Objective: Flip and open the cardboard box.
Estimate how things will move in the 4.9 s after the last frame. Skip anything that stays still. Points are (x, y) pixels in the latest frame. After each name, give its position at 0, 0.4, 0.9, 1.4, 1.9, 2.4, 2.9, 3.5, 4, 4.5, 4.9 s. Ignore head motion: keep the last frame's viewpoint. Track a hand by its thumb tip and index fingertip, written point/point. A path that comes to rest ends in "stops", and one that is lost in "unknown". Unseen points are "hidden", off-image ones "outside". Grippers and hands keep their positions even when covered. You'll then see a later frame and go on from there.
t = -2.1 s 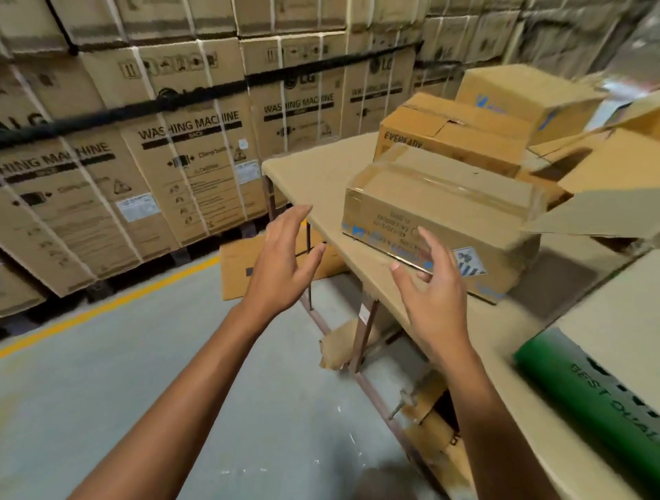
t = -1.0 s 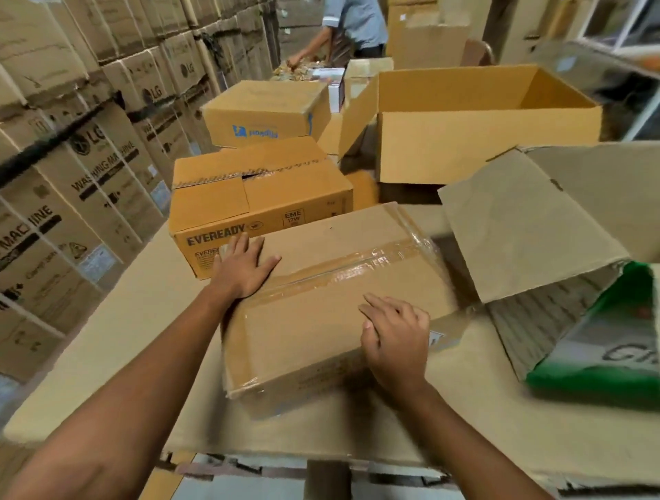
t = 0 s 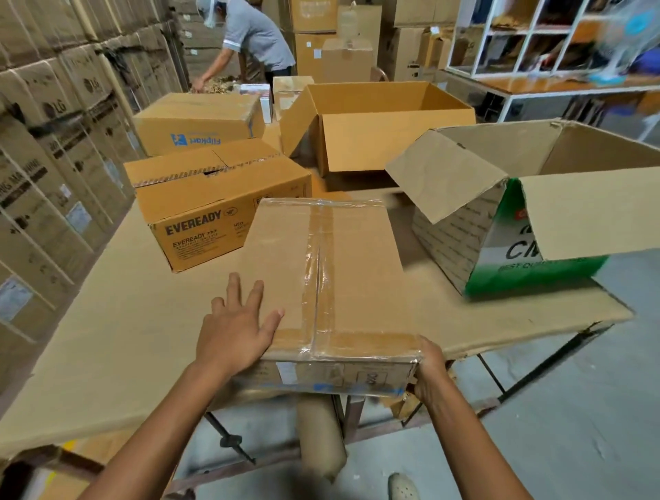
brown taped cardboard box with blue print: (322, 294) (335, 306) (355, 307) (312, 285) (289, 283) (280, 303) (291, 306) (296, 326) (303, 319) (305, 300) (315, 282)
left hand: (281, 306)/(260, 276) (292, 317)/(268, 289) (302, 315)/(309, 289) (264, 245)/(268, 227) (206, 277)/(226, 265) (198, 313)/(215, 322) (274, 299)/(263, 273) (252, 403)/(273, 372) (287, 416)/(274, 381) (245, 219)/(233, 202) (275, 196)/(268, 192)
right hand: (404, 343)/(396, 348) (423, 328)/(406, 346) (431, 279)/(420, 300) (345, 250)/(330, 246) (293, 249)/(274, 237) (272, 297)/(291, 264) (270, 298)/(307, 242) (335, 399)/(311, 380) (328, 421)/(330, 373) (337, 228)/(338, 199) (356, 184)/(358, 180)

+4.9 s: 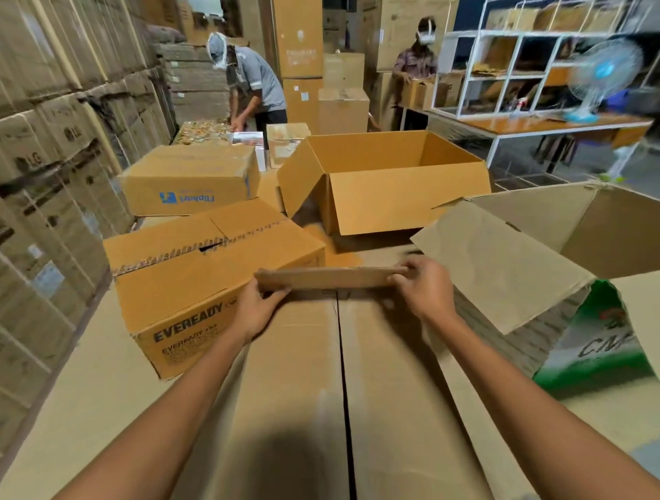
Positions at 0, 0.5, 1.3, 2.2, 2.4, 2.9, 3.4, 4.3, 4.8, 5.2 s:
brown taped cardboard box with blue print: (345, 397) (364, 379) (380, 391) (379, 422) (406, 459) outside (368, 493) (376, 494) (395, 481) (399, 484)
left hand: (290, 286)/(280, 278) (318, 267)/(297, 274) (325, 293)/(317, 283) (298, 385)/(296, 393) (310, 438)/(326, 443) (170, 474)/(182, 444) (276, 453)/(263, 424) (249, 499)/(246, 436) (283, 476)/(275, 422) (300, 488)/(272, 450)
right hand: (391, 274)/(394, 268) (407, 284)/(406, 271) (427, 326)/(453, 314) (401, 390)/(412, 373) (390, 419)/(401, 447) outside outside/(319, 480) (483, 462)/(521, 435) (508, 441)/(493, 383) (467, 456)/(471, 424)

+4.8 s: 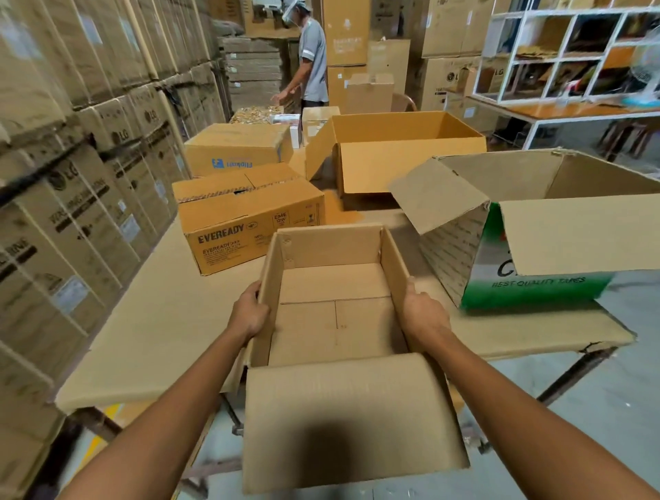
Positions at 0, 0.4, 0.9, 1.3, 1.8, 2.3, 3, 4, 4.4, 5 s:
brown taped cardboard box with blue print: (335, 320) (336, 318) (285, 275) stops
orange Eveready cardboard box: (247, 214) (247, 214) (247, 214) (247, 214) (247, 214) (247, 214) (247, 214) (247, 214) (249, 220) (238, 225)
left hand: (267, 306)/(267, 282) (274, 308)/(263, 293) (110, 438)/(104, 395) outside outside outside outside (172, 168)/(179, 155) (204, 184)/(207, 181) (195, 182)/(202, 179)
right hand: (415, 307)/(414, 274) (382, 309)/(395, 299) (238, 409)/(259, 370) outside outside outside outside/(4, 264) (185, 189)/(205, 181) (196, 204)/(233, 215) (198, 224)/(196, 231)

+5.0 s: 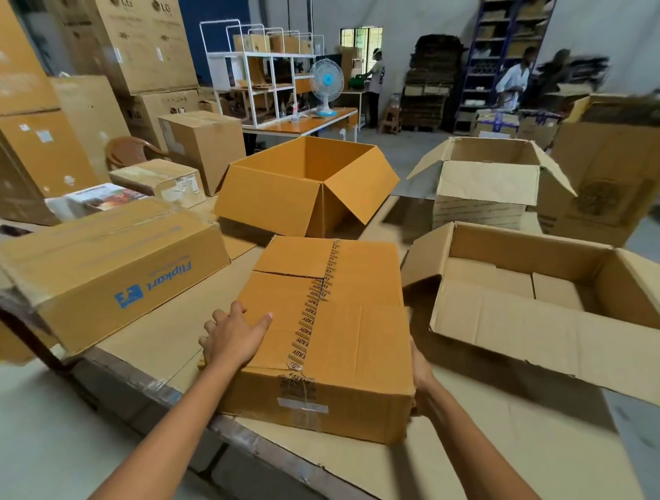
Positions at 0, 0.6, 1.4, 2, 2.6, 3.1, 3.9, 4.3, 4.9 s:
orange Eveready cardboard box: (320, 330) (336, 298) (305, 303) (312, 321) (311, 319) (306, 333) (306, 339) (307, 334) (306, 322)
left hand: (270, 313)/(243, 310) (268, 319)/(272, 339) (223, 249)/(241, 247) (221, 283)/(233, 293) (262, 304)/(252, 282) (247, 294)/(217, 268) outside/(234, 420) (236, 353)/(229, 327) (224, 265)/(235, 269)
right hand: (402, 337)/(386, 353) (376, 243)/(371, 258) (281, 195)/(267, 203) (295, 316)/(316, 293) (309, 310)/(321, 285) (321, 290)/(323, 262) outside/(310, 467) (294, 378)/(306, 358) (235, 285)/(246, 267)

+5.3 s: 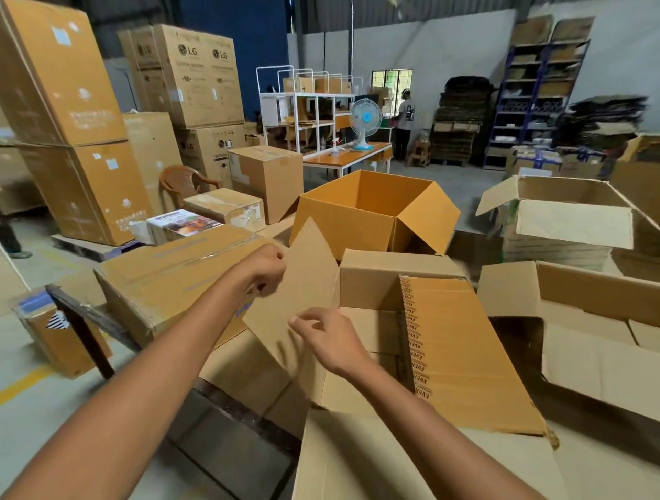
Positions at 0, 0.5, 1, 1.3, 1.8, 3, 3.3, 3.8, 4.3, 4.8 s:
orange Eveready cardboard box: (397, 361) (393, 355) (386, 348) (388, 350) (360, 353) (385, 351) (380, 363) (383, 372) (387, 380) (386, 367)
left hand: (276, 276)/(293, 272) (318, 332)/(308, 345) (314, 320)/(312, 318) (303, 317)/(306, 314) (278, 317)/(288, 311) (342, 282)/(343, 262) (339, 275)/(341, 271) (341, 288)/(336, 262) (302, 358)/(303, 347) (309, 391)/(303, 360)
right hand: (290, 317)/(295, 319) (402, 371)/(410, 356) (408, 325)/(412, 309) (532, 290)/(527, 286) (469, 354)/(510, 372) (448, 289)/(444, 279) (446, 285)/(442, 287) (438, 301)/(447, 284) (438, 387)/(457, 385) (458, 408)/(458, 426)

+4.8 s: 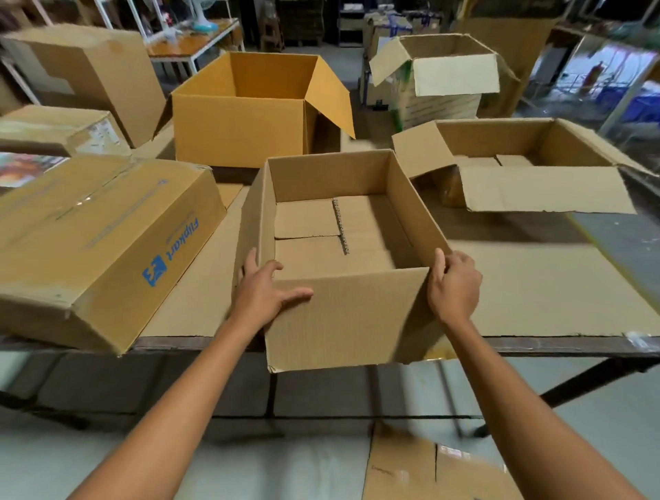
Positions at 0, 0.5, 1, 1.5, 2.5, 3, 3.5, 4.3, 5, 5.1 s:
orange Eveready cardboard box: (345, 253) (330, 239) stops
tan Flipkart cardboard box: (103, 242) (103, 242) (103, 242) (103, 242) (99, 249) (101, 259) (88, 257) outside (37, 232) (52, 243)
left hand: (315, 290)/(285, 269) (265, 298)/(241, 273) (127, 472)/(102, 459) outside outside outside outside outside outside outside
right hand: (442, 250)/(437, 265) (356, 281)/(368, 265) (178, 461)/(175, 417) outside/(14, 350) (76, 248)/(100, 230) (147, 302)/(142, 300) (79, 284)/(81, 302) outside outside outside

